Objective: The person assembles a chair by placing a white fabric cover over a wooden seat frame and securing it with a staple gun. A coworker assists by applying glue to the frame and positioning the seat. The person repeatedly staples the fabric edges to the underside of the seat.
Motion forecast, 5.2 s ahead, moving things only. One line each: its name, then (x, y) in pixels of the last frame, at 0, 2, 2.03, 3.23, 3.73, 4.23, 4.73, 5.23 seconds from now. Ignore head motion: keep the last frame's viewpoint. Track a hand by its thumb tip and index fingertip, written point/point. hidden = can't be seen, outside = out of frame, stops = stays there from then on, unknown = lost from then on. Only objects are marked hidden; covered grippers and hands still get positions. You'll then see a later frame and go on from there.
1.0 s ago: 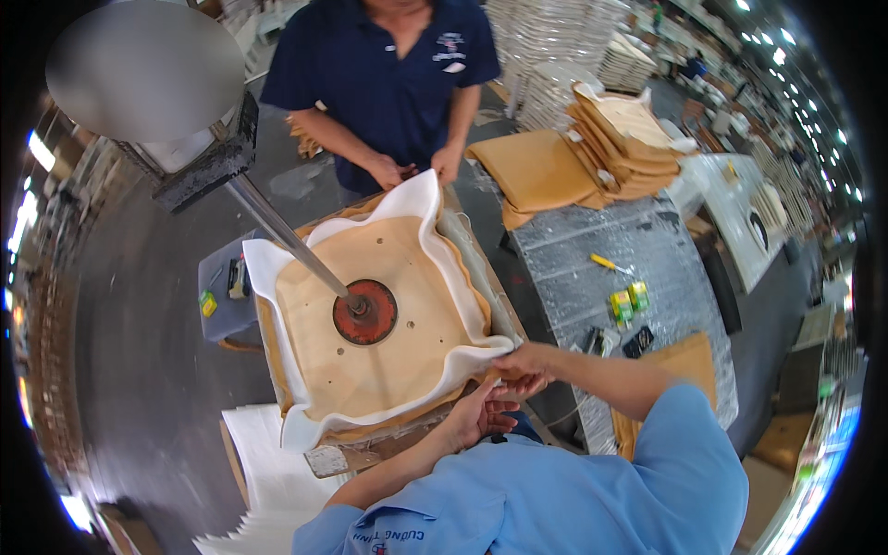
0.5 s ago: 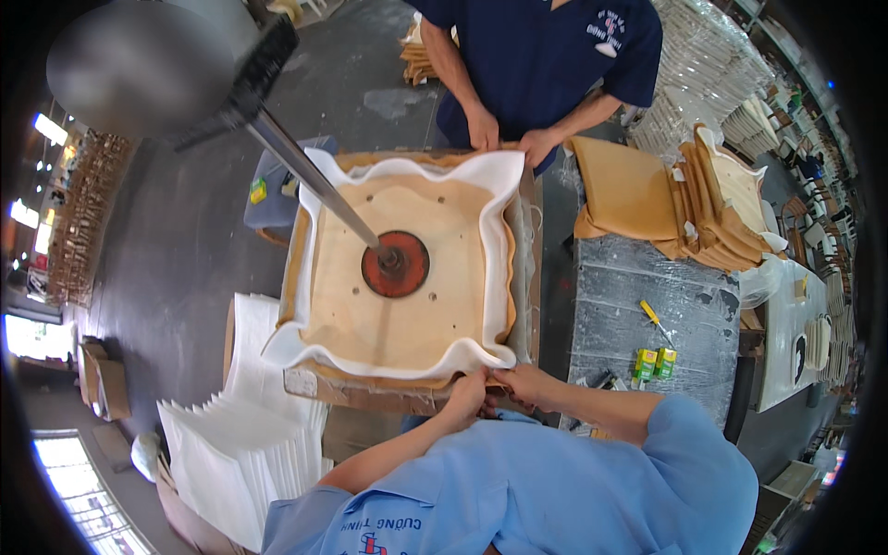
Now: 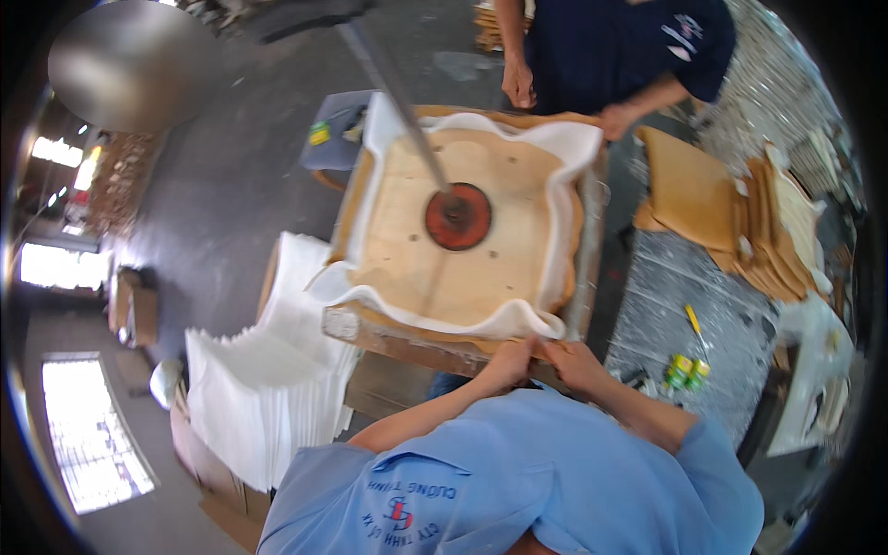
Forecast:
left hand: (533, 336)/(533, 367) (330, 292)/(322, 311) (326, 295)/(321, 315) (388, 304)/(382, 335) (389, 301)/(387, 331) (429, 316)/(442, 344) (424, 313)/(423, 345) (427, 348)/(416, 342)
right hand: (540, 345)/(541, 360) (354, 306)/(348, 321) (357, 310)/(349, 326) (444, 321)/(431, 345) (450, 325)/(435, 350) (499, 332)/(483, 351) (494, 331)/(488, 350) (467, 359)/(477, 355)

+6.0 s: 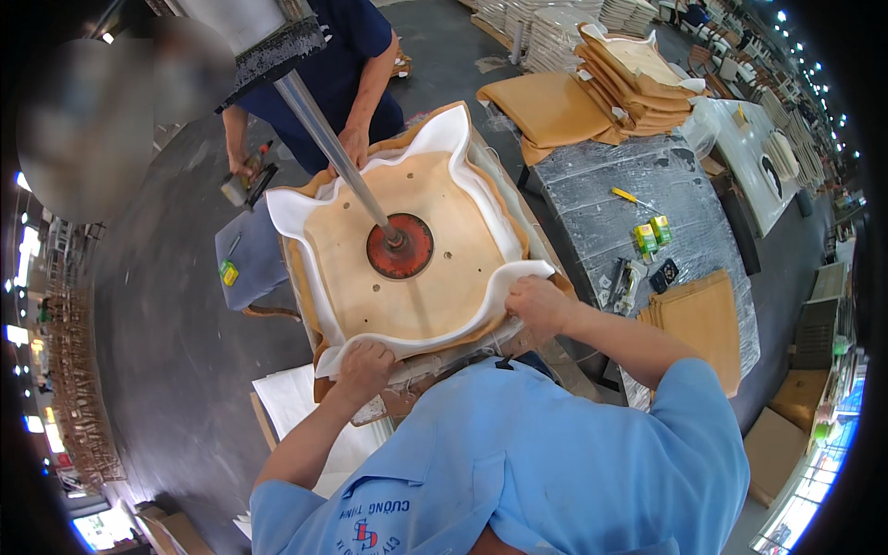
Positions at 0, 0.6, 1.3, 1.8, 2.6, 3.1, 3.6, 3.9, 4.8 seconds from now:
wooden chair seat with white foam and tan cover: (401, 250) (420, 245) (423, 237) (408, 250) (407, 250) (414, 250) (415, 250) (416, 250) (403, 253)
gray pneumatic staple gun: (626, 284) (626, 284) (634, 289) (637, 315) (550, 304) (522, 279) (522, 279) (519, 278) (515, 275)
left hand: (400, 366)/(388, 364) (384, 377)/(380, 365) (471, 356)/(468, 339) (485, 339)/(476, 332) (499, 291)/(489, 290) (499, 287)/(494, 285) (497, 290)/(491, 287) (496, 289)/(492, 286) (459, 363)/(446, 352)
right hand: (521, 317)/(514, 313) (560, 302)/(558, 289) (622, 280)/(633, 283) (632, 304)/(640, 300) (538, 320)/(542, 317) (514, 293)/(522, 293) (515, 295)/(520, 289) (513, 293)/(519, 288) (504, 292)/(515, 282)

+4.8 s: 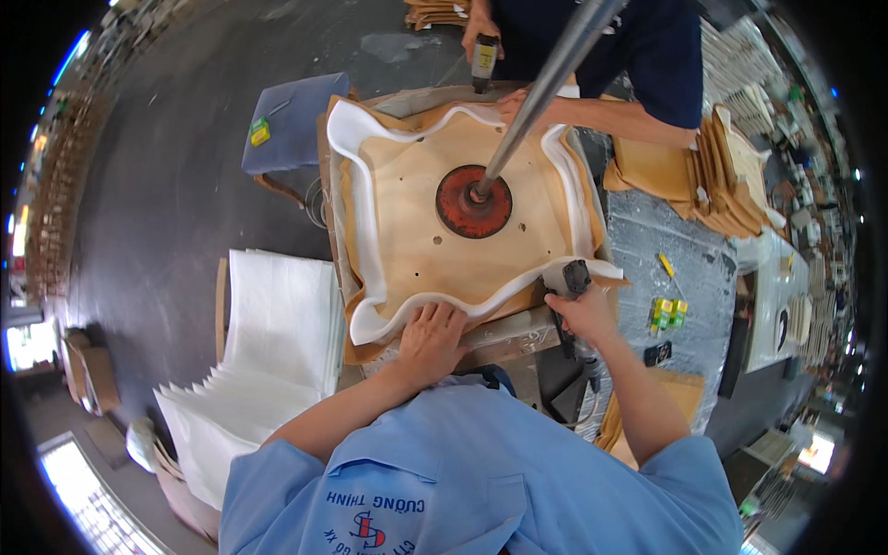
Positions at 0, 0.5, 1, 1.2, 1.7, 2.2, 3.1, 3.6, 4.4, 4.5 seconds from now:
gray pneumatic staple gun: (566, 289) (568, 287) (547, 319) (505, 335) (494, 326) (492, 322) (493, 323) (555, 338) (580, 289) (577, 285)
left hand: (470, 344)/(465, 328) (457, 328)/(447, 321) (458, 315)/(448, 317) (463, 310)/(453, 313) (465, 308)/(456, 310) (464, 304)/(456, 308) (468, 304)/(461, 308) (514, 307)/(509, 295) (544, 282)/(536, 281) (542, 282)/(535, 282)
right hand: (546, 298)/(557, 293) (548, 297)/(563, 294) (526, 327)/(536, 323) (483, 343)/(492, 344) (472, 333)/(481, 338) (470, 329)/(481, 333) (468, 331)/(484, 321) (537, 336)/(540, 331) (562, 295)/(570, 303) (560, 294)/(569, 301)

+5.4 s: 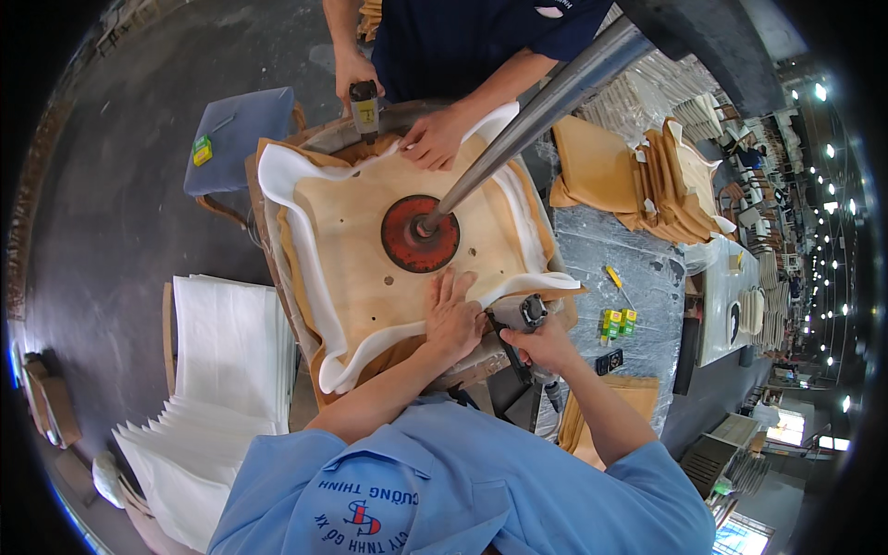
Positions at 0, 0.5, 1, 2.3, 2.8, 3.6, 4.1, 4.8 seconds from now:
gray pneumatic staple gun: (518, 321) (517, 323) (502, 323) (500, 332) (496, 342) (487, 344) (488, 341) (481, 345)
left hand: (482, 319)/(475, 318) (478, 327)/(466, 322) (471, 331)/(461, 325) (466, 331)/(458, 327) (461, 331)/(456, 327) (453, 333)/(447, 326) (444, 337)/(437, 326) (438, 335)/(433, 331)
right hand: (501, 333)/(506, 330) (499, 331)/(505, 328) (485, 335)/(496, 332) (481, 340)/(495, 339) (477, 347)/(488, 347) (467, 353)/(480, 352) (468, 351)/(479, 354) (458, 354)/(469, 353)

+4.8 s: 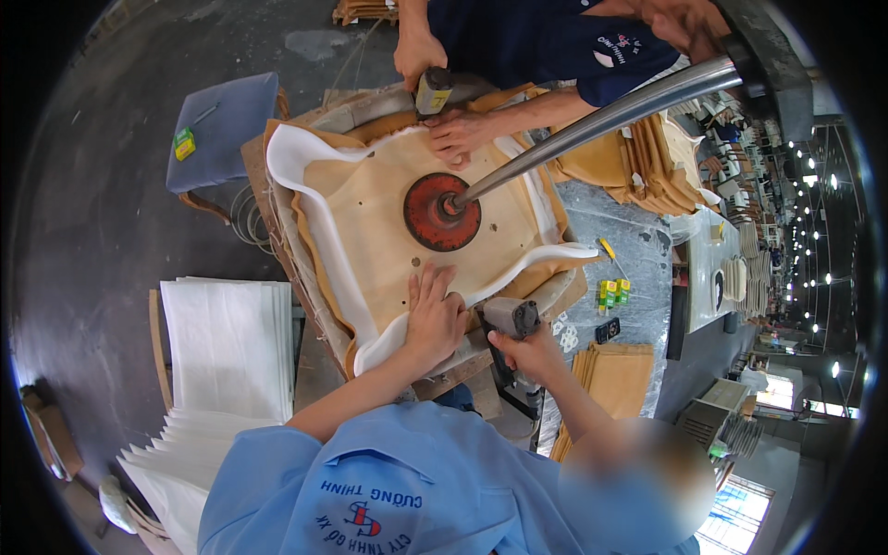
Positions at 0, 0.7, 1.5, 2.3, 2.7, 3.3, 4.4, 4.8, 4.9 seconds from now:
gray pneumatic staple gun: (509, 323) (502, 330) (498, 334) (489, 333) (486, 368) (490, 352) (535, 358) (531, 352) (532, 351)
left hand: (463, 316)/(458, 313) (458, 312)/(455, 311) (455, 319)/(454, 281) (433, 315)/(443, 282) (333, 336)/(334, 315) (358, 349)/(359, 325) (464, 347)/(465, 327) (495, 329)/(486, 317) (498, 328)/(489, 317)
right hand: (489, 334)/(497, 332) (483, 339)/(493, 341) (477, 347)/(486, 341) (467, 347)/(479, 351) (465, 375)/(486, 341) (469, 362)/(485, 330) (517, 356)/(521, 354) stops

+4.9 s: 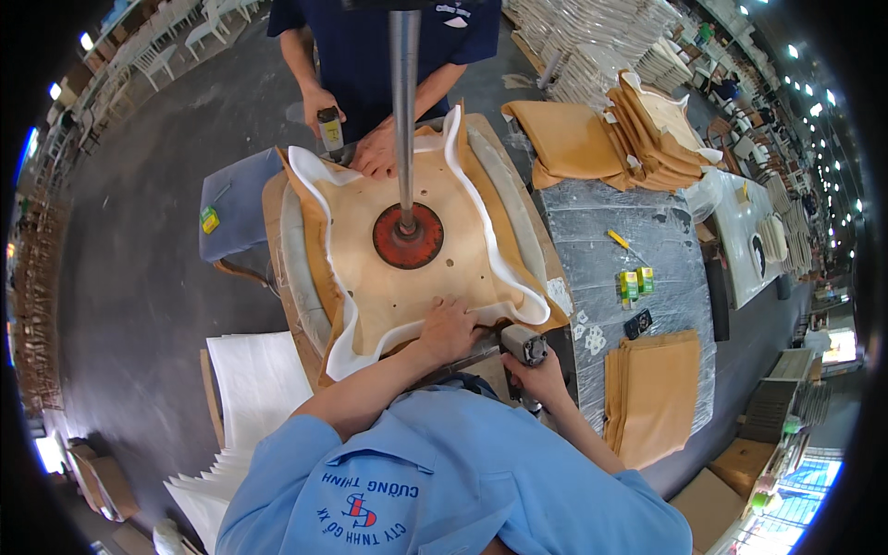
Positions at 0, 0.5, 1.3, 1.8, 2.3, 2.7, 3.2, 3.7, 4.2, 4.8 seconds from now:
gray pneumatic staple gun: (522, 350) (519, 324) (508, 315) (505, 317) (511, 312) (485, 341) (455, 341) (461, 340) (509, 337) (507, 315)
left hand: (484, 332)/(475, 324) (484, 319)/(477, 321) (480, 320)/(475, 322) (476, 325)/(470, 322) (428, 353)/(417, 349) (430, 339)/(422, 341) (430, 338)/(427, 340) (431, 333)/(428, 321) (479, 325)/(471, 309) (478, 314)/(479, 309)
right hand: (502, 359)/(511, 349) (505, 334)/(512, 340) (492, 322)/(501, 330) (488, 323)/(500, 328) (487, 318)/(506, 317) (466, 344)/(474, 348) (435, 341)/(444, 352) (437, 340)/(451, 342) (489, 335)/(496, 337) (486, 319)/(497, 325)

